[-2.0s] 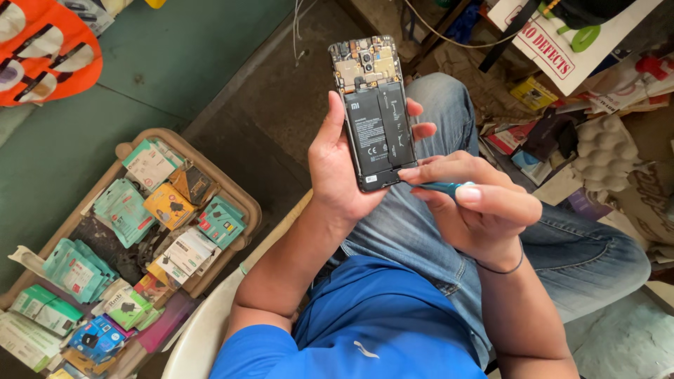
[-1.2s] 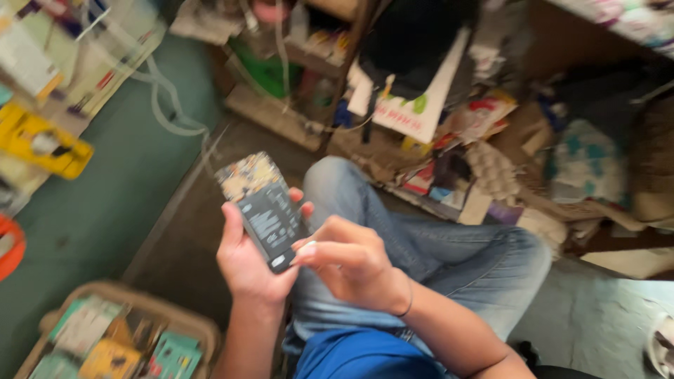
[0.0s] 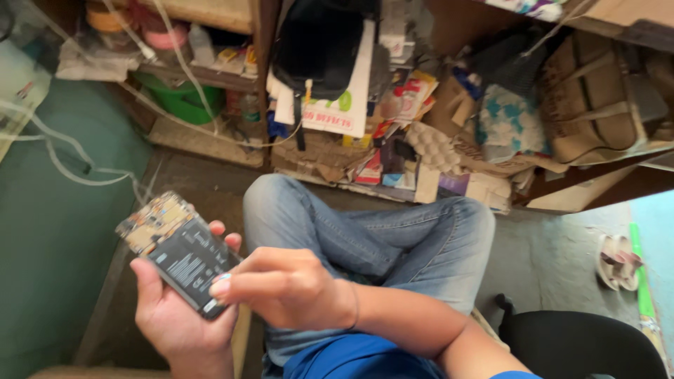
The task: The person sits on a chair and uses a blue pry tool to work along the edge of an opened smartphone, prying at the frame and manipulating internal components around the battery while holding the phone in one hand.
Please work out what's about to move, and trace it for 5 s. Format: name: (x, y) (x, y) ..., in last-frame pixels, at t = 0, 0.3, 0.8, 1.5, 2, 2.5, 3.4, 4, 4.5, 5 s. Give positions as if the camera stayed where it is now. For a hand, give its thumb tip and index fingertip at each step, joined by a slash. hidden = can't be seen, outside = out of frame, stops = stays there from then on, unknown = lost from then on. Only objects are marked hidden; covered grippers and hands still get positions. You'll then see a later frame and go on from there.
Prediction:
opened smartphone: (181, 255) (191, 257) (195, 263) (205, 254) (204, 253) (200, 255) (192, 257) (240, 259) (276, 258) (268, 303)
blue screwdriver-like pry tool: hidden (253, 272) (236, 285) (258, 272) (247, 279) (246, 275) (252, 249) (271, 209) (339, 253) (336, 332)
black phone speaker module: (215, 305) (228, 301) (231, 309) (243, 299) (244, 297) (239, 300) (233, 299) (252, 317) hidden hidden
left hand: (132, 262)/(180, 215) (139, 264)/(207, 229) (140, 270)/(198, 235) (150, 264)/(208, 228) (150, 264)/(209, 230) (147, 264)/(206, 230) (138, 270)/(201, 234) (191, 256)/(255, 239) (205, 248)/(251, 215) (219, 244)/(252, 209)
right hand: (228, 298)/(216, 291) (243, 290)/(234, 277) (231, 298)/(238, 266) (252, 294)/(264, 259) (259, 293)/(258, 266) (239, 292)/(256, 254) (254, 259)/(265, 225) (239, 239)/(247, 230) (282, 253)/(284, 245) (297, 308)/(288, 300)

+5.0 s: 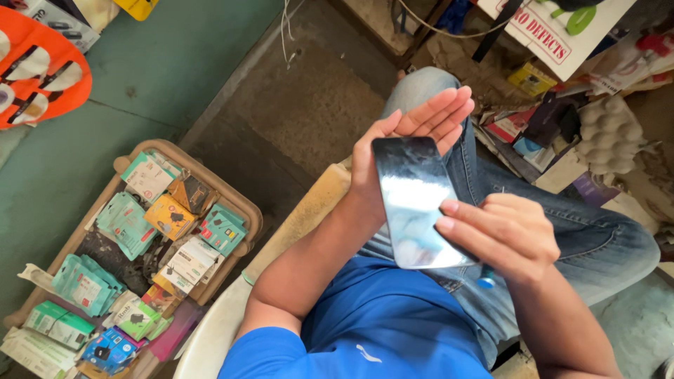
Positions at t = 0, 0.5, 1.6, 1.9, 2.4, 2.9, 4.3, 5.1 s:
opened smartphone: (423, 202) (429, 206) (451, 82) (537, 62) (578, 102) (417, 217) (394, 217) (394, 217)
blue screwdriver-like pry tool: (485, 278) (491, 285) (553, 42) outside (535, 149) (472, 196) (428, 147) (418, 119)
black phone speaker module: hidden hidden (409, 158) (469, 131) (502, 156) hidden hidden (381, 246)
left hand: (397, 111)/(452, 93) (397, 103)/(454, 88) (359, 78)/(464, 92) (370, 98)/(456, 126) (382, 105)/(463, 137) (371, 106)/(461, 134) (420, 138)/(486, 154) (398, 134)/(400, 122)
right hand: (450, 227)/(449, 214) (453, 233)/(452, 216) (478, 62)/(489, 59) (612, 34)/(617, 52) (640, 105)/(633, 104) (436, 205)/(446, 207) (472, 143)/(454, 115) (476, 118)/(440, 112)

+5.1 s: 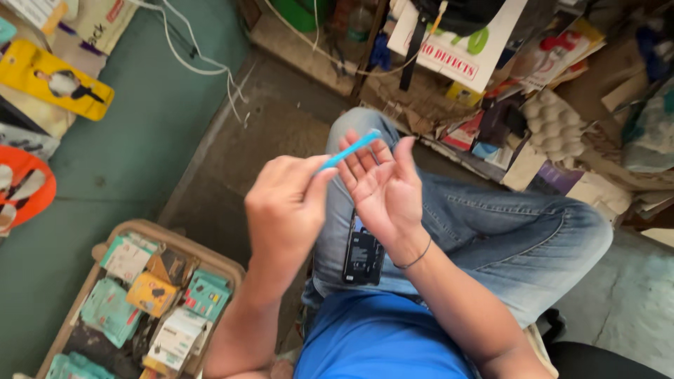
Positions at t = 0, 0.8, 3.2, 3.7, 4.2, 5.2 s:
blue screwdriver-like pry tool: (342, 155) (316, 164) (296, 121) (291, 126) (336, 134) (423, 204)
left hand: (329, 172)/(326, 161) (302, 176)/(299, 169) (328, 137)/(333, 141) (322, 142)/(330, 146) (358, 157)/(361, 159) (382, 258)/(358, 238)
right hand: (405, 139)/(371, 142) (453, 104)/(436, 133) unknown

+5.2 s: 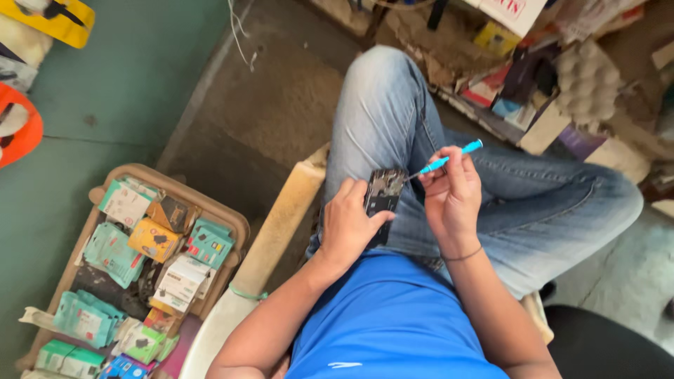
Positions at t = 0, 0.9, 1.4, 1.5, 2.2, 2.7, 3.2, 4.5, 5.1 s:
opened smartphone: (382, 202) (284, 137) (265, 139) (264, 139) (260, 142) (265, 142) (277, 141) (278, 137) (282, 137)
blue screwdriver-like pry tool: (442, 161) (414, 171) (400, 195) (396, 195) (338, 192) (333, 177) (353, 165) (350, 154) (363, 155)
black phone speaker module: hidden (312, 202) (300, 205) (299, 205) (291, 203) (294, 199) (304, 200) (306, 197) (308, 196)
left hand: (392, 216)/(368, 194) (226, 94)/(331, 97) (205, 97)/(320, 90) (204, 97)/(318, 89) (207, 99)/(312, 93) (215, 101)/(311, 95) (223, 99)/(319, 94) (223, 93)/(321, 87) (227, 89)/(324, 83)
right hand: (460, 155)/(447, 152) (408, 166)/(473, 151) (387, 196)/(449, 194) (385, 195)/(446, 194) (332, 206)/(366, 187) (331, 182)/(340, 164) (342, 181)/(371, 146) (333, 177)/(369, 131) (336, 175)/(386, 133)

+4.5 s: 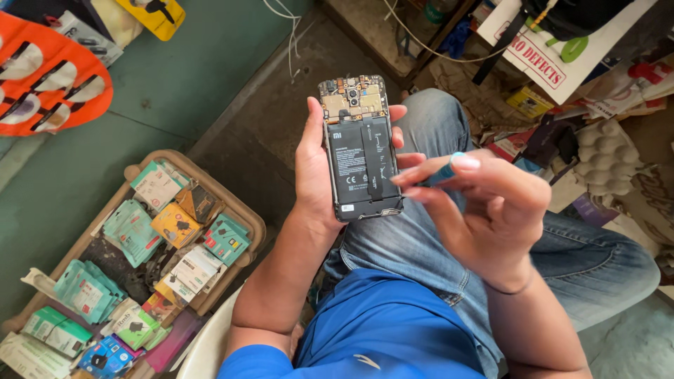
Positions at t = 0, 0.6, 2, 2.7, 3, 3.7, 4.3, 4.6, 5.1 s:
opened smartphone: (360, 147) (364, 148) (366, 147) (366, 145) (367, 146) (374, 145) stops
blue screwdriver-like pry tool: (439, 174) (453, 177) (501, 185) (438, 215) (443, 215) (458, 215) (514, 189) (522, 187) (531, 185)
black phone speaker module: (370, 208) (373, 209) (376, 209) (377, 206) (379, 207) (387, 207) (434, 179) (442, 177) (448, 175)
left hand: (306, 99)/(398, 111) (311, 96)/(404, 108) (310, 97)/(407, 106) (311, 95)/(406, 103) (312, 96)/(406, 107) (316, 95)/(412, 107) (317, 91)/(418, 104) (320, 93)/(421, 112) (321, 94)/(420, 115)
right hand: (409, 193)/(471, 155) (413, 192)/(488, 159) (452, 193)/(500, 143) (410, 214)/(411, 188) (408, 214)/(412, 189) (414, 212)/(422, 187) (459, 189)/(483, 156) (464, 185)/(489, 154) (470, 182)/(496, 150)

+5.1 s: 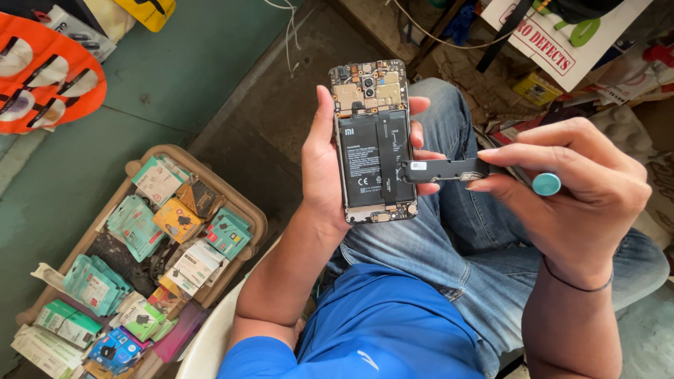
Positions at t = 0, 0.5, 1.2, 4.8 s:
opened smartphone: (373, 141) (375, 144) (374, 145) (373, 123)
blue screwdriver-like pry tool: (535, 181) (542, 182) (553, 184) hidden
left hand: (315, 86)/(419, 107) (317, 87)/(424, 110) (312, 87)/(426, 111) (326, 68)/(411, 86)

